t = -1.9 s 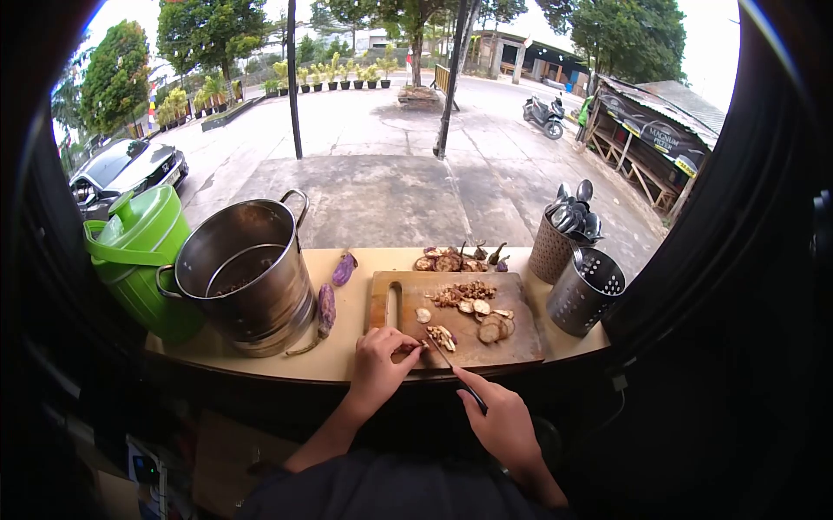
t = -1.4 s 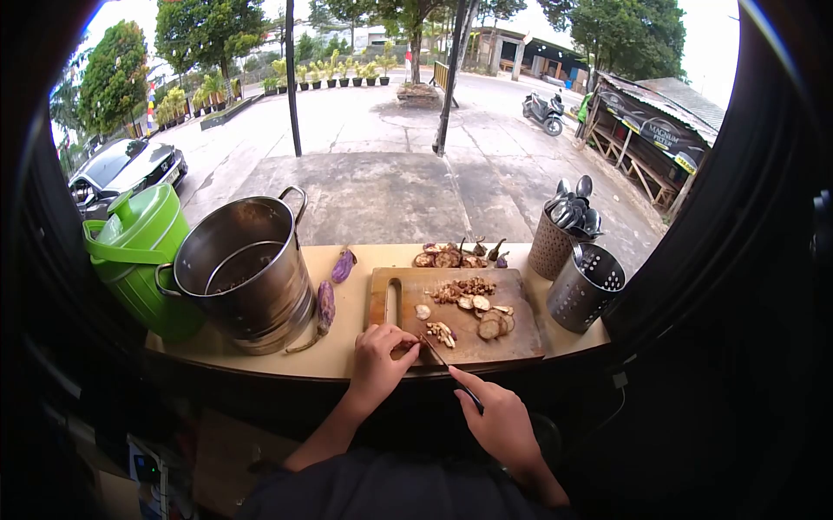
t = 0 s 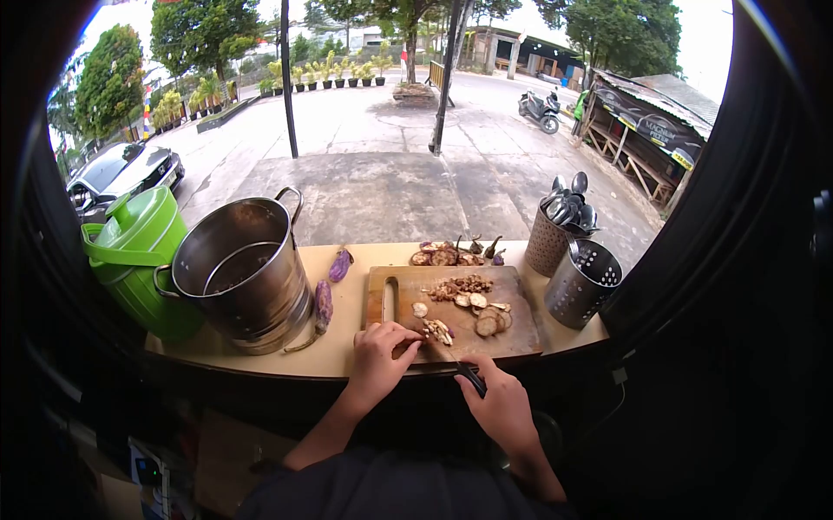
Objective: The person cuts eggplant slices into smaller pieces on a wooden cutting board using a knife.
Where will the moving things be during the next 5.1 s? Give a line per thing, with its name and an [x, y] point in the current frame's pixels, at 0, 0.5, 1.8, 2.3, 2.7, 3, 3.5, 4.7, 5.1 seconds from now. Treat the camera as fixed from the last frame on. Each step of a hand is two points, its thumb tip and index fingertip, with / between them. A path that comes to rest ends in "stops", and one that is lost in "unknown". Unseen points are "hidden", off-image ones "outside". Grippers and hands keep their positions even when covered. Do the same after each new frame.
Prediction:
black-handled kitchen knife: [454, 363] [458, 362] [490, 382] [462, 352] [464, 357] [459, 365] [451, 360] stops
left hand: [417, 345]/[416, 340] [430, 360]/[448, 346] [444, 323]/[438, 314] [421, 334]/[415, 324] [424, 340]/[420, 331] stops
right hand: [457, 379]/[465, 359] [464, 382]/[478, 368] [496, 395]/[507, 381] [468, 370]/[478, 355] [470, 374]/[480, 359] [468, 387]/[470, 363] [457, 380]/[455, 359] stops

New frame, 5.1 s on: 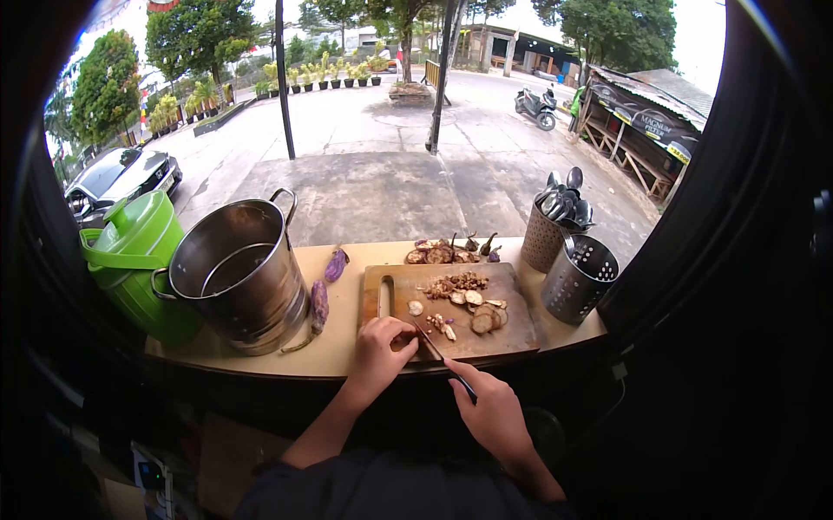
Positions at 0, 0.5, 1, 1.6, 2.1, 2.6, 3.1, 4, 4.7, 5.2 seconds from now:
black-handled kitchen knife: [444, 359] [443, 358] [440, 349] [431, 347] [429, 348] [430, 351] [431, 352] [423, 346] [452, 353] [508, 373]
small bunch of eggplant strips: [411, 337] [411, 335] [414, 336] [409, 336] [408, 335] [407, 336] [407, 336] [408, 335] [431, 325] [445, 330]
right hand: [452, 381]/[450, 358] [452, 381]/[451, 359] [448, 375]/[446, 352] [441, 374]/[441, 352] [438, 374]/[437, 353] [439, 377]/[437, 355] [441, 377]/[439, 355] [431, 367]/[429, 344] [459, 374]/[472, 358] [514, 393]/[529, 377]

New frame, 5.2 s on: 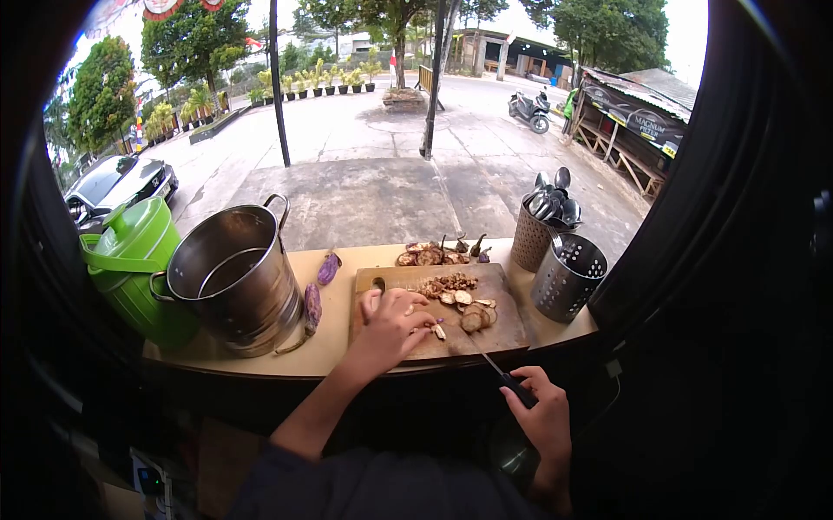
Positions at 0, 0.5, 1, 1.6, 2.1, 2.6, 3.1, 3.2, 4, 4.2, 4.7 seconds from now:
black-handled kitchen knife: [497, 370] [507, 379] [504, 381] [443, 361] [460, 349] [453, 361] [445, 358] [442, 354] stops
small bunch of eggplant strips: [435, 329] [442, 326] [445, 332] [416, 326] [414, 331] stops
left hand: [423, 331]/[427, 322] [442, 334]/[439, 324] [442, 338]/[446, 326] [413, 326]/[413, 309] [418, 337]/[412, 329] stops
right hand: [504, 390]/[518, 374] [511, 398]/[522, 385] [507, 400]/[518, 386] [449, 377]/[456, 362] [470, 368]/[480, 355] [463, 383]/[465, 357] [452, 378]/[453, 359] [450, 373]/[451, 355] [447, 373]/[447, 357] [452, 372]/[452, 355] [449, 369]/[448, 349]

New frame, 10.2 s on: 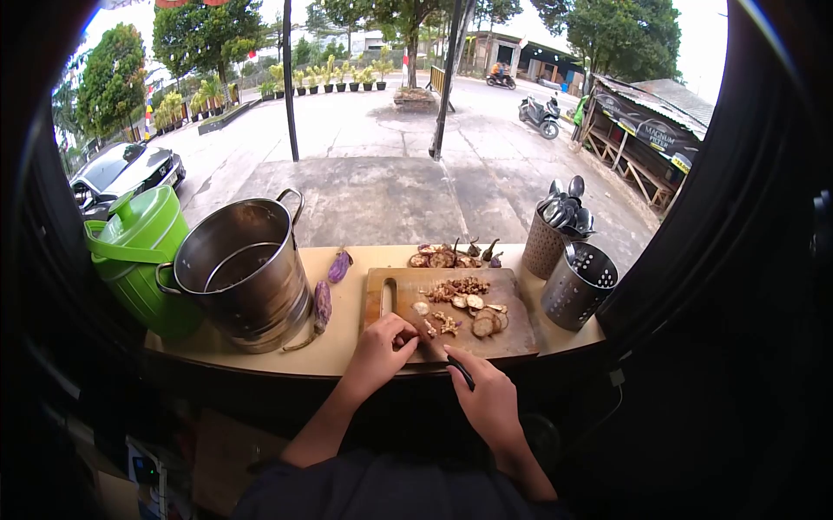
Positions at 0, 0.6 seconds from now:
black-handled kitchen knife: [444, 351] [467, 360]
small bunch of eggplant strips: [410, 338] [441, 325]
left hand: [416, 341]/[412, 337] [425, 348]/[445, 332]
right hand: [450, 370]/[451, 347] [474, 378]/[484, 362]

